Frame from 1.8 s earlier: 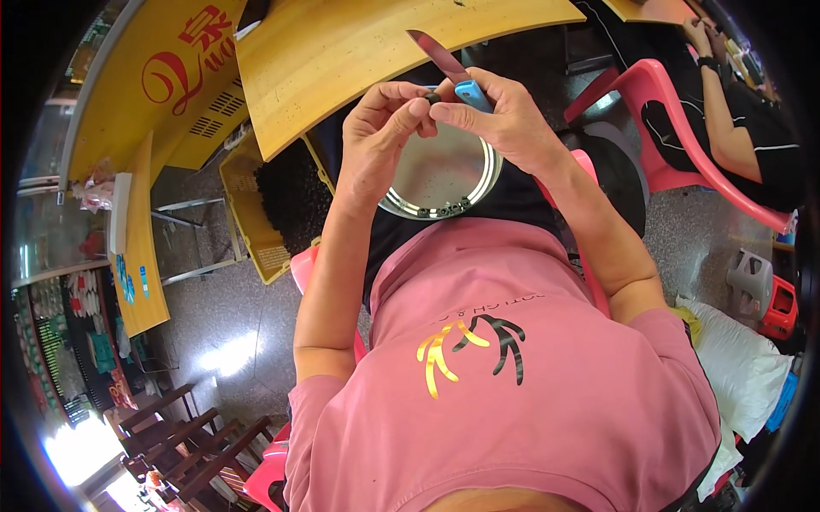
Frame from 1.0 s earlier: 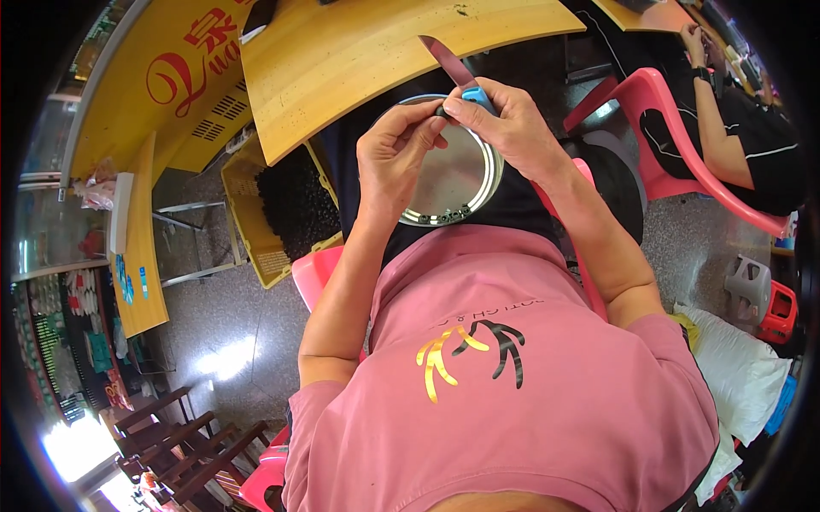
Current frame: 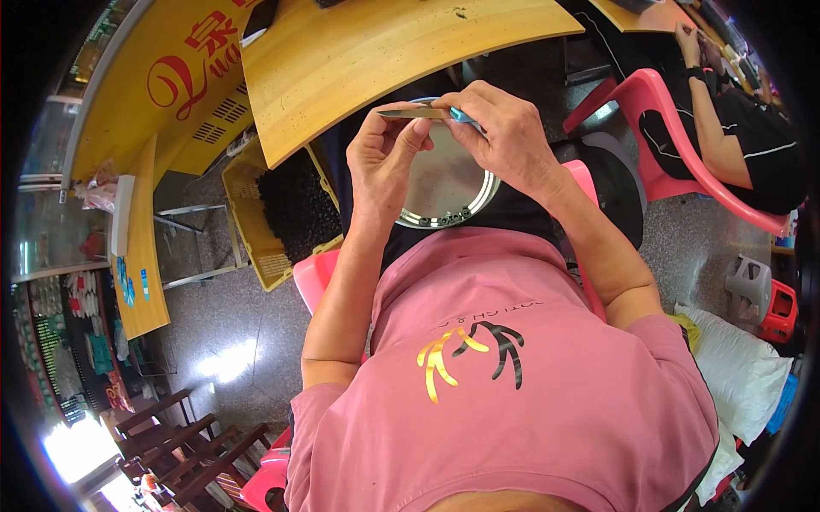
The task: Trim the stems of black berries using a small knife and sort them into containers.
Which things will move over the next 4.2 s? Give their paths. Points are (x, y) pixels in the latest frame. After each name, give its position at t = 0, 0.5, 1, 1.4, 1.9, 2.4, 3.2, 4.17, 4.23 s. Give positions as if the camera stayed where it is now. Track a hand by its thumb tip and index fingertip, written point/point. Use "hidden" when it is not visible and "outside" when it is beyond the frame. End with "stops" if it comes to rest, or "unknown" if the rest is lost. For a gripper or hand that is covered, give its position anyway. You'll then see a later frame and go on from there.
small knife with blue handle: (448, 115) (480, 97) (468, 95) (466, 100) (462, 101) (462, 97) (474, 89) stops
black berry: (422, 109) (347, 135) hidden hidden hidden hidden hidden hidden hidden
black berry: hidden hidden hidden hidden hidden (443, 177) (437, 110) (433, 107) (431, 107)
left hand: (424, 121)/(423, 109) (333, 145)/(329, 131) (346, 168)/(343, 156) (427, 214)/(419, 208) (440, 215)/(435, 210) (435, 185)/(436, 174) (436, 121)/(436, 107) stops
right hand: (452, 117)/(446, 101) (467, 103)/(466, 93) (460, 103)/(463, 92) (461, 107)/(463, 97) (458, 110)/(459, 99) (455, 109)/(456, 104) (449, 105)/(447, 109) (451, 101)/(441, 102) (451, 101)/(440, 101)

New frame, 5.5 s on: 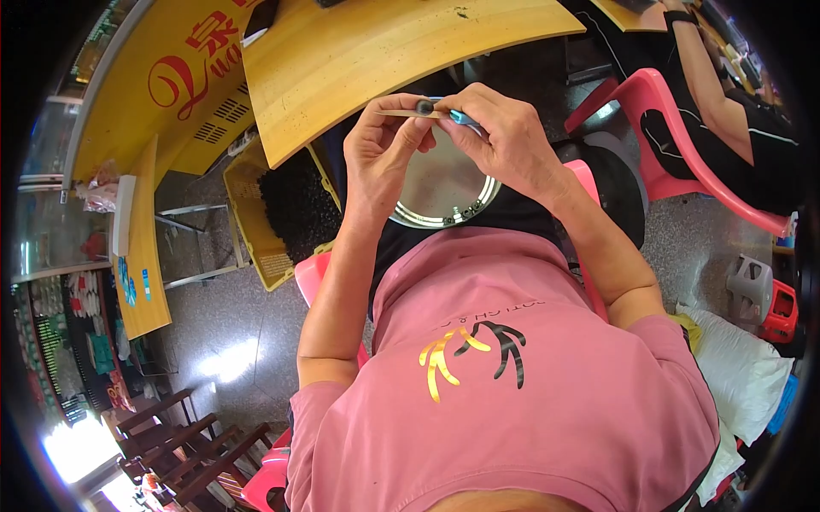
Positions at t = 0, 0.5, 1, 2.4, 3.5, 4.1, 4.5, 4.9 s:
small knife with blue handle: (448, 115) (449, 116) (450, 112) (475, 86) (471, 93) (476, 89) (473, 89) (451, 111)
black berry: hidden hidden hidden hidden (424, 105) (440, 111) (440, 114) (426, 105)
left hand: (425, 117)/(422, 105) (425, 118)/(423, 106) (425, 126)/(424, 115) (395, 162)/(402, 151) (417, 113)/(421, 100) (443, 121)/(443, 105) (439, 122)/(439, 109) (426, 116)/(424, 107)
right hand: (446, 120)/(447, 106) (447, 119)/(448, 104) (453, 113)/(451, 100) (455, 100)/(450, 107) (448, 111)/(443, 110) (452, 108)/(447, 107) (456, 106)/(449, 108) (450, 114)/(452, 103)

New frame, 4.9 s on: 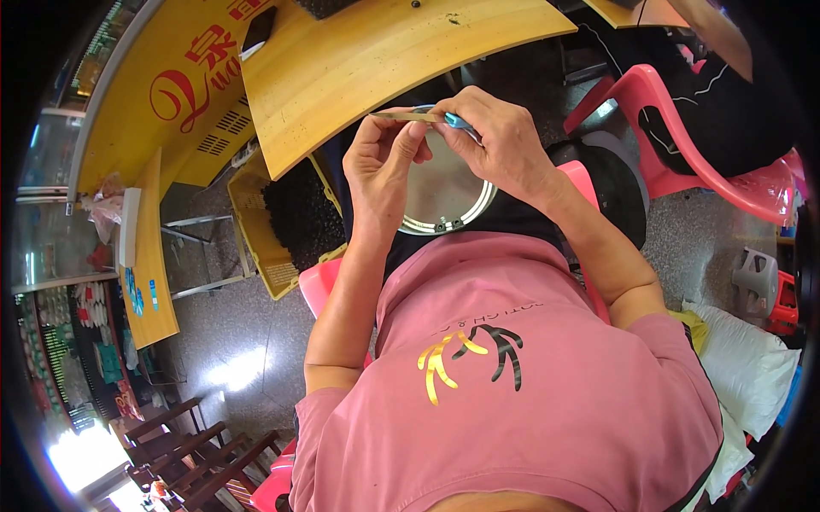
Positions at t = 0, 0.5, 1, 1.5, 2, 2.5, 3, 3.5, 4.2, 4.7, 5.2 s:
small knife with blue handle: (443, 119) (445, 110) (473, 99) (473, 90) (474, 92) (469, 94) (461, 101) (464, 98) (453, 102) (436, 120) (479, 89)
black berry: (419, 114) (423, 127) (408, 129) hidden hidden hidden hidden hidden hidden hidden hidden
black berry: hidden hidden hidden hidden hidden (437, 145) (431, 124) (431, 124) (413, 119) (407, 119) (279, 138)
left hand: (419, 125)/(417, 116) (417, 132)/(418, 121) (399, 139)/(393, 126) (336, 157)/(334, 137) (456, 224)/(466, 216) (441, 157)/(438, 139) (437, 134)/(425, 116) (434, 134)/(427, 117) (411, 127)/(413, 119) (404, 125)/(404, 122) (286, 147)/(277, 137)
right hand: (442, 122)/(444, 111) (447, 117)/(448, 106) (452, 109)/(450, 116) (454, 102)/(451, 107) (454, 101)/(453, 109) (449, 105)/(450, 115) (438, 119)/(439, 121) (440, 117)/(438, 122) (440, 116)/(438, 116) (437, 126)/(438, 115) (467, 96)/(470, 86)

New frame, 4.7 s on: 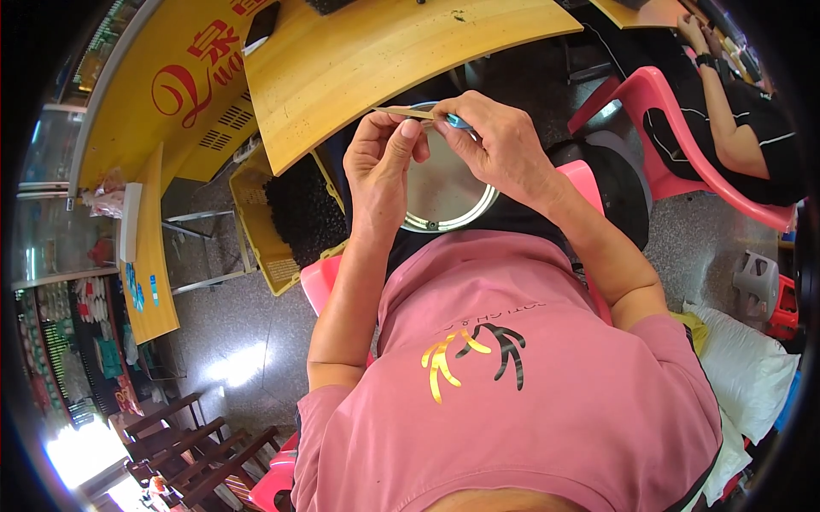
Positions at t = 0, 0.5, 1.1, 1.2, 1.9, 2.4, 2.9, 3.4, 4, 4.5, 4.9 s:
small knife with blue handle: (443, 118) (487, 87) (487, 88) (492, 85) (496, 90) (495, 80) (490, 79) (470, 94) (475, 93) (470, 95) (469, 98)
black berry: (414, 116) (284, 133) hidden hidden hidden hidden hidden hidden hidden hidden hidden
black berry: (432, 225) (432, 225) (432, 225) (433, 222) (438, 204) (442, 191) (447, 153) (443, 119) (442, 114) (445, 120) (443, 124)
left hand: (411, 123)/(410, 119) (291, 143)/(282, 133) (421, 205)/(426, 196) (437, 215)/(446, 204) (446, 229)/(450, 228) (449, 186)/(456, 190) (446, 155)/(457, 144) (447, 129)/(439, 103) (445, 123)/(441, 116) (447, 130)/(442, 118) (444, 135)/(441, 124)
right hand: (444, 124)/(445, 113) (474, 94)/(476, 84) (472, 96)/(479, 87) (476, 93)/(484, 85) (481, 93)/(487, 90) (480, 89)/(485, 83) (477, 90)/(480, 85) (450, 114)/(450, 110) (452, 109)/(450, 111) (451, 110)/(451, 118) (450, 112)/(448, 125)

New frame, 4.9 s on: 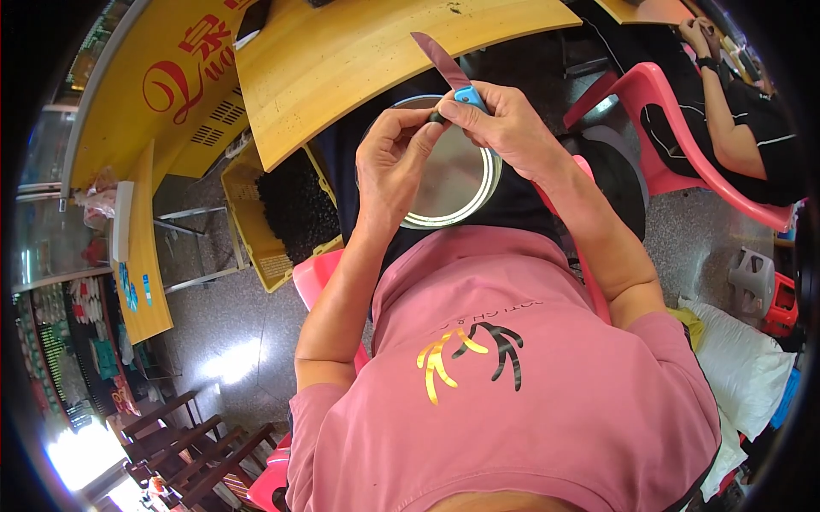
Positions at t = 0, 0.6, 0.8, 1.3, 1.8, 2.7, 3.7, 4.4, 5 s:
small knife with blue handle: (464, 91) (473, 85) (480, 80) (478, 79) (483, 77) (433, 37) (384, 49) stops
round metal tin: (437, 164) (437, 164) (437, 164) (437, 164) (437, 164) (437, 164) (437, 164) (434, 166) (427, 123)
black berry: (437, 116) (407, 136) (247, 140) hidden hidden hidden hidden hidden hidden
left hand: (437, 128)/(435, 117) (403, 147)/(396, 137) (255, 146)/(248, 140) (401, 188)/(406, 179) (441, 218)/(441, 220) (404, 207)/(388, 207) (359, 190)/(360, 182) (374, 190)/(373, 169) (322, 159)/(328, 127)
right hand: (444, 105)/(442, 117) (454, 96)/(450, 104) (461, 91)/(455, 97) (457, 90)/(452, 96) (462, 87)/(454, 93) (427, 39)/(431, 39) outside (426, 169)/(411, 159) (517, 121)/(502, 67)

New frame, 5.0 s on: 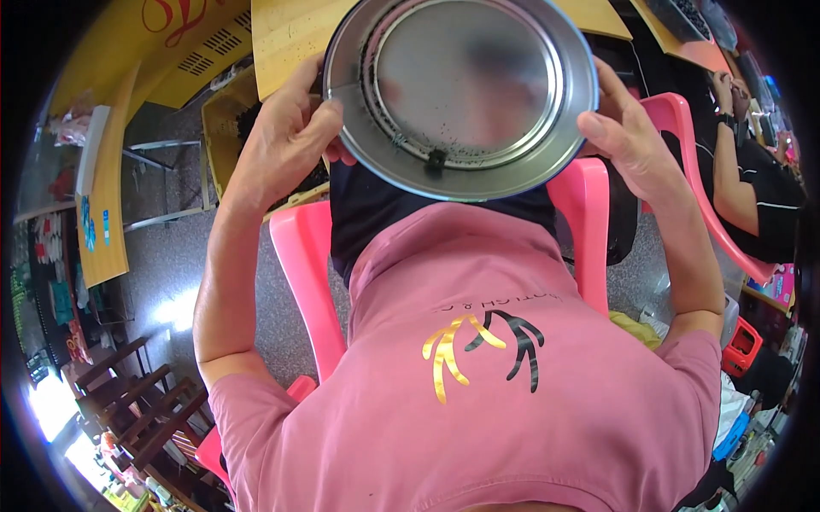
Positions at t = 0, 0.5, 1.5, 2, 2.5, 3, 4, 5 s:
round metal tin: (460, 84) outside hidden hidden hidden hidden hidden outside
black berry: (437, 159) (526, 18) hidden hidden hidden hidden hidden hidden
left hand: (337, 95)/(350, 61) outside outside outside outside outside outside outside
right hand: (579, 112)/(560, 52) outside unknown

